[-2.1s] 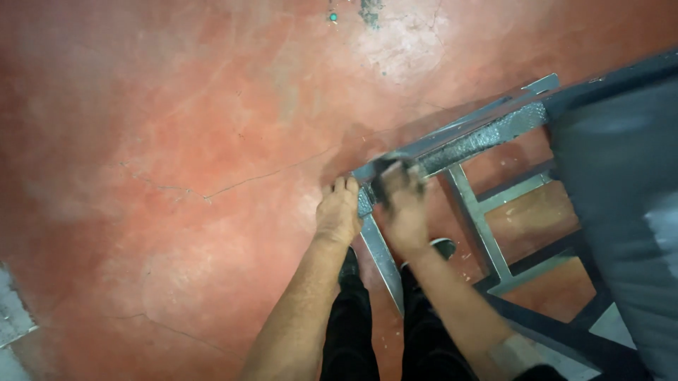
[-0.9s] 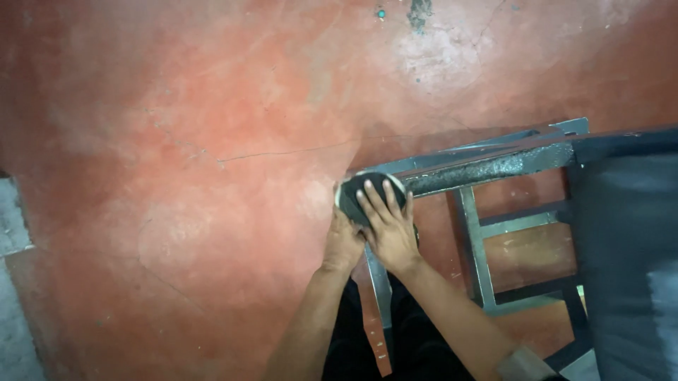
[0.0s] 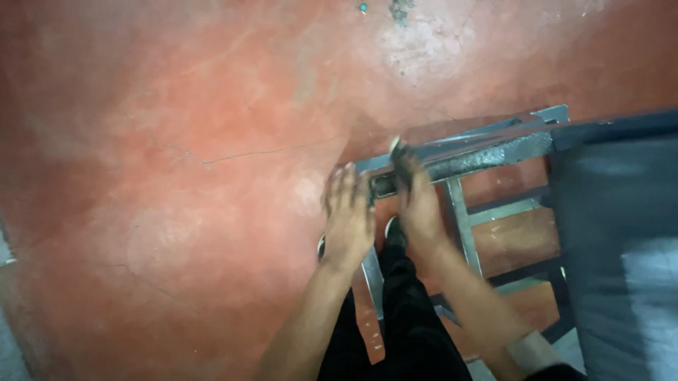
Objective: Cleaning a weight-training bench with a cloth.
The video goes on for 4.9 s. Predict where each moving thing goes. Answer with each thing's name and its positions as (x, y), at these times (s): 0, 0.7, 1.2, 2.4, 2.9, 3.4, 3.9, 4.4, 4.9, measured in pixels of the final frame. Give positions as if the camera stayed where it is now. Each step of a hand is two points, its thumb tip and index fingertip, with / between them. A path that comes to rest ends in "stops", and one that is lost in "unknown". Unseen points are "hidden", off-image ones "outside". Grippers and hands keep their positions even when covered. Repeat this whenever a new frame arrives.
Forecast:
black cleaning cloth with pale edge: (402, 162) (476, 126) (434, 146) (467, 138) (455, 160) (408, 177) (381, 182) (367, 188) (360, 242)
left hand: (371, 207)/(362, 172) (380, 203)/(375, 157) (381, 193)/(375, 162) (372, 189)/(370, 154) (371, 182)/(376, 143) (379, 167)/(382, 146) (388, 175)/(395, 160) (393, 179)/(377, 176) (381, 218)/(399, 201)
right hand: (396, 184)/(403, 160) (468, 133)/(476, 137) (436, 145)/(439, 146) (444, 159)/(459, 135) (434, 162)/(465, 155) (405, 174)/(391, 171) (373, 184)/(373, 177) (352, 196)/(364, 185) (336, 257)/(362, 243)

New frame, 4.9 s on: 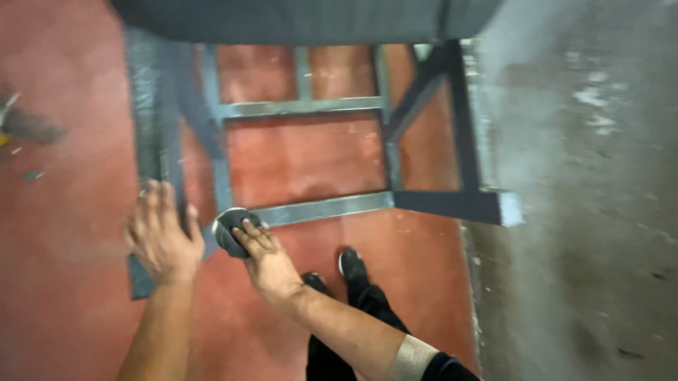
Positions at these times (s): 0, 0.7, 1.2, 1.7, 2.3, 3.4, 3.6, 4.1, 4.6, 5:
black cleaning cloth with pale edge: (235, 231) (530, 177) (546, 192) (509, 150) (506, 113) (502, 112) (506, 124) (497, 86) (504, 71) (527, 98)
left hand: (193, 209)/(170, 188) (505, 195)/(491, 163) (532, 174)/(508, 166) (510, 165)/(491, 167) (517, 162)/(498, 159) (512, 165)/(498, 165) (516, 164)/(500, 161) (527, 95)/(493, 91) (534, 88)/(510, 73) (546, 100)/(520, 80)
right hand: (248, 259)/(237, 229) (528, 203)/(536, 174) (544, 219)/(543, 195) (519, 168)/(508, 153) (506, 126)/(509, 107) (503, 133)/(497, 112) (508, 139)/(503, 120) (498, 102)/(493, 83) (499, 96)/(508, 70) (535, 114)/(531, 96)

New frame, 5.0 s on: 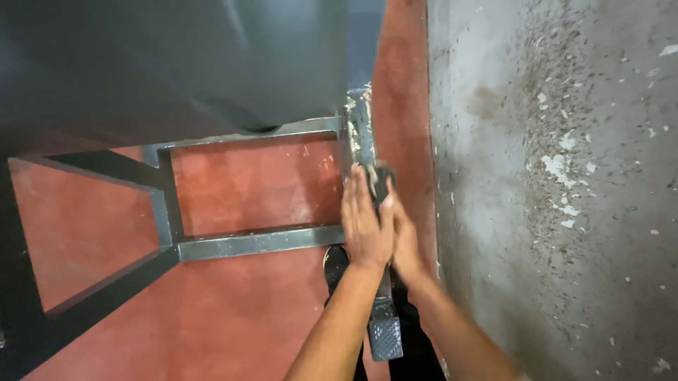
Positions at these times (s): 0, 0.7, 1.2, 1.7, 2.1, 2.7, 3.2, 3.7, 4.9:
black cleaning cloth with pale edge: (382, 183) (393, 259) (391, 242) (350, 222) (337, 238) (352, 217) (353, 203) (347, 157) (328, 211)
left hand: (386, 200)/(355, 172) (384, 193)/(361, 168) (379, 190)/(358, 162) (321, 238)/(321, 217) (327, 229)/(326, 216) (364, 220)/(366, 203) (365, 206)/(360, 183) (358, 158)/(357, 144) (327, 221)/(332, 207)
right hand: (390, 207)/(391, 179) (393, 267)/(380, 258) (388, 261)/(380, 252) (355, 253)/(356, 222) (351, 247)/(351, 210) (366, 207)/(371, 173) (369, 202)/(374, 170) (368, 204)/(372, 168) (367, 215)/(364, 180)

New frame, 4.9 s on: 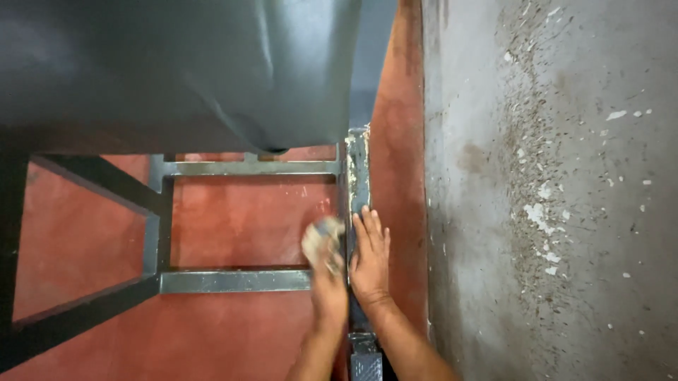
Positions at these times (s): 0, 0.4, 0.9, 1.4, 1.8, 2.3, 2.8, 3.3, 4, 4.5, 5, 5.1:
black cleaning cloth with pale edge: (323, 242) (348, 326) (350, 373) outside outside hidden hidden hidden hidden (137, 181) (83, 78) (62, 31)
left hand: (322, 251)/(327, 239) (353, 335)/(355, 335) outside/(369, 358) outside outside (307, 368)/(267, 339) (272, 305)/(203, 280) (219, 295)/(133, 271) (146, 222)/(46, 213) (154, 200)/outside (97, 97)/outside (90, 54)/outside
right hand: (358, 246)/(356, 215) (361, 247)/(354, 222) outside/(364, 360) outside outside (313, 361)/(280, 332) (264, 294)/(214, 262) (211, 286)/(140, 252) (156, 209)/(53, 189) (169, 184)/(32, 144) (131, 95)/outside (108, 45)/outside

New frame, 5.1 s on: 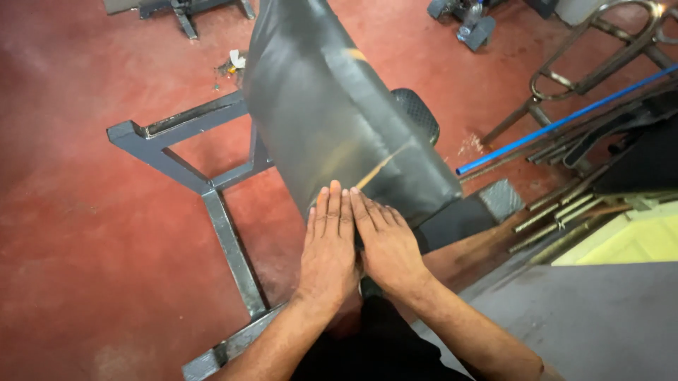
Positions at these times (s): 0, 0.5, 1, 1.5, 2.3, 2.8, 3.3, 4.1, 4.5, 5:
black cleaning cloth with pale edge: (358, 238) (437, 195) (439, 163) (431, 127) (431, 126) (425, 119) (436, 130) (445, 151) (422, 148) (422, 139)
left hand: (355, 245)/(344, 192) (427, 212)/(418, 156) (422, 178)/(418, 145) (415, 149)/(415, 111) (455, 145)/(435, 121) (444, 143)/(424, 118) (458, 158)/(438, 131) (459, 182)/(447, 153) (467, 141)/(444, 118) (453, 160)/(430, 128)
right hand: (361, 241)/(356, 192) (450, 193)/(428, 147) (453, 162)/(429, 136) (453, 137)/(427, 103) (450, 146)/(440, 128) (443, 136)/(433, 120) (458, 144)/(448, 130) (469, 168)/(458, 154) (440, 150)/(432, 145) (446, 147)/(440, 141)

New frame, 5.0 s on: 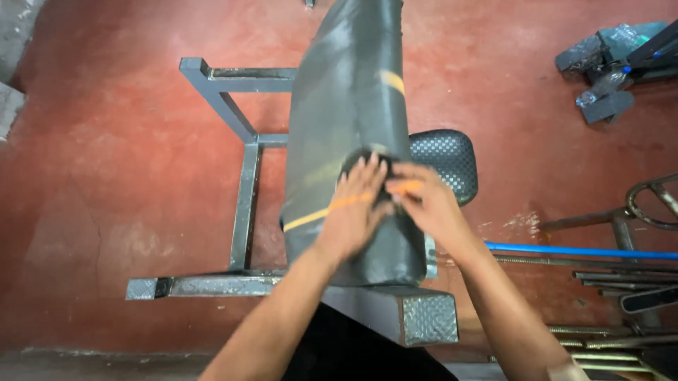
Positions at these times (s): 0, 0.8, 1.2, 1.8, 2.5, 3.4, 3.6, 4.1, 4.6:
black cleaning cloth with pale edge: (371, 175) (387, 135) (379, 147) (376, 170) (363, 177) (387, 209) (391, 188) (390, 172) (403, 204)
left hand: (392, 212)/(381, 167) (395, 163)/(397, 127) (385, 178)/(384, 143) (384, 205)/(383, 168) (369, 214)/(364, 180) (398, 251)/(404, 224) (405, 218)/(408, 178) (390, 190)/(363, 159) (397, 198)/(383, 165)
right hand: (397, 196)/(391, 187) (377, 179)/(384, 141) (392, 177)/(398, 151) (387, 185)/(389, 164) (361, 219)/(354, 188) (388, 256)/(388, 214) (387, 223)/(403, 168) (398, 202)/(391, 165) (397, 225)/(393, 193)

